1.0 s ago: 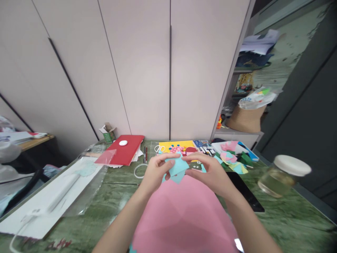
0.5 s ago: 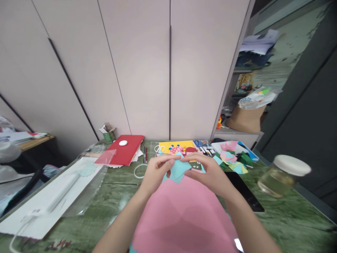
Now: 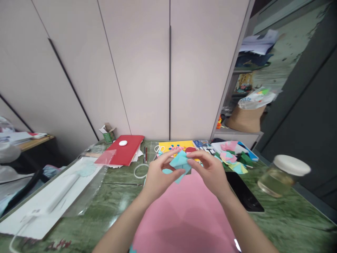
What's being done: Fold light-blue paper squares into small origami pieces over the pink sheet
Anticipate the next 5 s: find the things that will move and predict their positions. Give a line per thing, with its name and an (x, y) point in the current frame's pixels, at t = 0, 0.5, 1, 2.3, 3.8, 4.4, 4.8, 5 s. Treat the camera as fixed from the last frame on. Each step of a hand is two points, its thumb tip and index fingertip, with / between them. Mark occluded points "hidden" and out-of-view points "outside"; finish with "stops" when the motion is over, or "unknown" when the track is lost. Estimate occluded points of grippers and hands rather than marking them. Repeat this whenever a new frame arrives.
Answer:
light-blue folded origami paper: (181, 162) (181, 162) (181, 167) (184, 171) stops
left hand: (183, 169)/(180, 149) (180, 166)/(179, 154) (180, 166)/(179, 157) (181, 167)/(180, 160) stops
right hand: (189, 161)/(187, 158) (184, 166)/(184, 155) (184, 165)/(184, 157) (183, 169)/(182, 152) (185, 162)/(191, 171) (192, 157)/(190, 170) (191, 159)/(199, 173) (192, 157)/(201, 173)

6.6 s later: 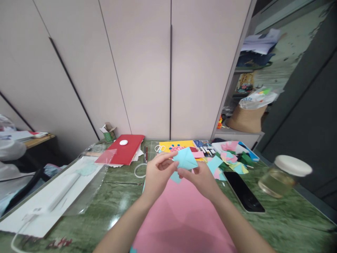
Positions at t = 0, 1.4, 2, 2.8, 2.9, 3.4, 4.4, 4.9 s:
light-blue folded origami paper: (185, 160) (185, 163) (188, 160) (181, 166) (181, 167) (181, 165) (186, 167) (186, 170)
left hand: (178, 163)/(178, 154) (181, 165)/(176, 158) (181, 166)/(176, 160) (184, 168)/(179, 162) (184, 169)/(179, 163) (183, 167)/(179, 159) (188, 176)/(181, 167) (182, 171)/(176, 167)
right hand: (179, 169)/(180, 174) (188, 159)/(189, 166) (192, 156)/(190, 160) (186, 161)/(190, 172) (188, 160)/(191, 173) (192, 157)/(189, 167) (188, 161)/(188, 166) (188, 160)/(191, 169)

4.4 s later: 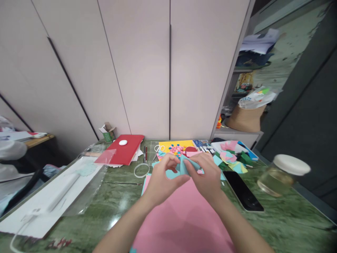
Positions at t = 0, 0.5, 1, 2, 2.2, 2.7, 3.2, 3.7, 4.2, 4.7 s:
left hand: (188, 176)/(181, 167) (181, 170)/(175, 167) (176, 161)/(179, 159) (180, 169)/(183, 155) (183, 170)/(183, 158) (183, 170)/(182, 161) (182, 169)/(181, 162) (180, 168)/(183, 170) (181, 170)/(183, 163) (183, 173)/(185, 161)
right hand: (187, 161)/(187, 166) (187, 159)/(191, 168) (190, 158)/(184, 156) (186, 161)/(188, 162) (185, 163)/(188, 161) (184, 163)/(184, 163) (184, 164)/(185, 165) (184, 163)/(190, 169) (188, 160)/(193, 168) (184, 162)/(185, 168)

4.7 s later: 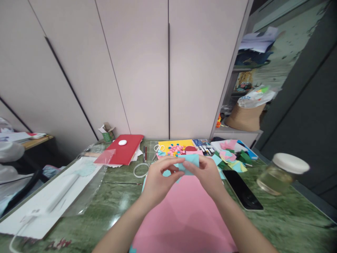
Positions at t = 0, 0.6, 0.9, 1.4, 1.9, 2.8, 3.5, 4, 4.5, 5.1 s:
left hand: (182, 173)/(185, 161) (180, 171)/(185, 159) (183, 173)/(183, 158) (182, 173)/(184, 158) (181, 173)/(185, 162) (183, 170)/(183, 163) (183, 170)/(182, 161) (182, 169)/(183, 160) (184, 171)/(184, 161) (176, 163)/(180, 156)
right hand: (184, 162)/(184, 167) (185, 160)/(183, 163) (184, 160)/(184, 164) (185, 159)/(183, 162) (187, 159)/(183, 160) (187, 159)/(192, 169) (201, 153)/(200, 167) (185, 163)/(185, 167) (191, 158)/(197, 169) (197, 153)/(203, 166)

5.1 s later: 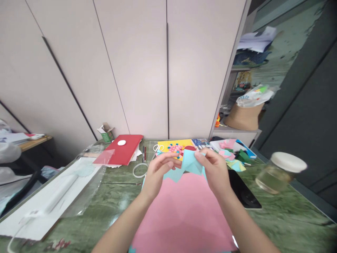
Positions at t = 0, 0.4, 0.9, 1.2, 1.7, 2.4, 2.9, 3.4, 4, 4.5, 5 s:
light-blue folded origami paper: (192, 162) (185, 169) (187, 169) (185, 163) (185, 160) (184, 158) (183, 157) (182, 158) (183, 159) (183, 159) (186, 158)
left hand: (175, 163)/(178, 156) (184, 170)/(180, 159) (178, 164)/(179, 160) (175, 163)/(176, 159) (175, 161)/(175, 157) (172, 158)/(172, 155) (171, 157)/(171, 153) (171, 158)/(170, 155) (181, 166)/(175, 154) (181, 165)/(174, 151) (182, 167)/(176, 157)
right hand: (195, 153)/(201, 165) (183, 160)/(193, 171) (185, 159)/(192, 169) (183, 165)/(181, 172) (181, 165)/(180, 170) (179, 166)/(178, 171) (179, 167)/(179, 174) (178, 170)/(178, 171) (182, 160)/(182, 163) (182, 159)/(181, 162) (185, 157)/(182, 158)

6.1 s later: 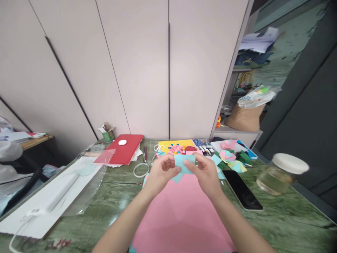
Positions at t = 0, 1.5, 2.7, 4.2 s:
left hand: (182, 167)/(180, 164) (183, 168)/(180, 173) (178, 170)/(183, 156) (176, 164)/(179, 157)
right hand: (186, 159)/(192, 169) (197, 154)/(199, 164) (193, 156)/(195, 165) (188, 160)/(187, 159)

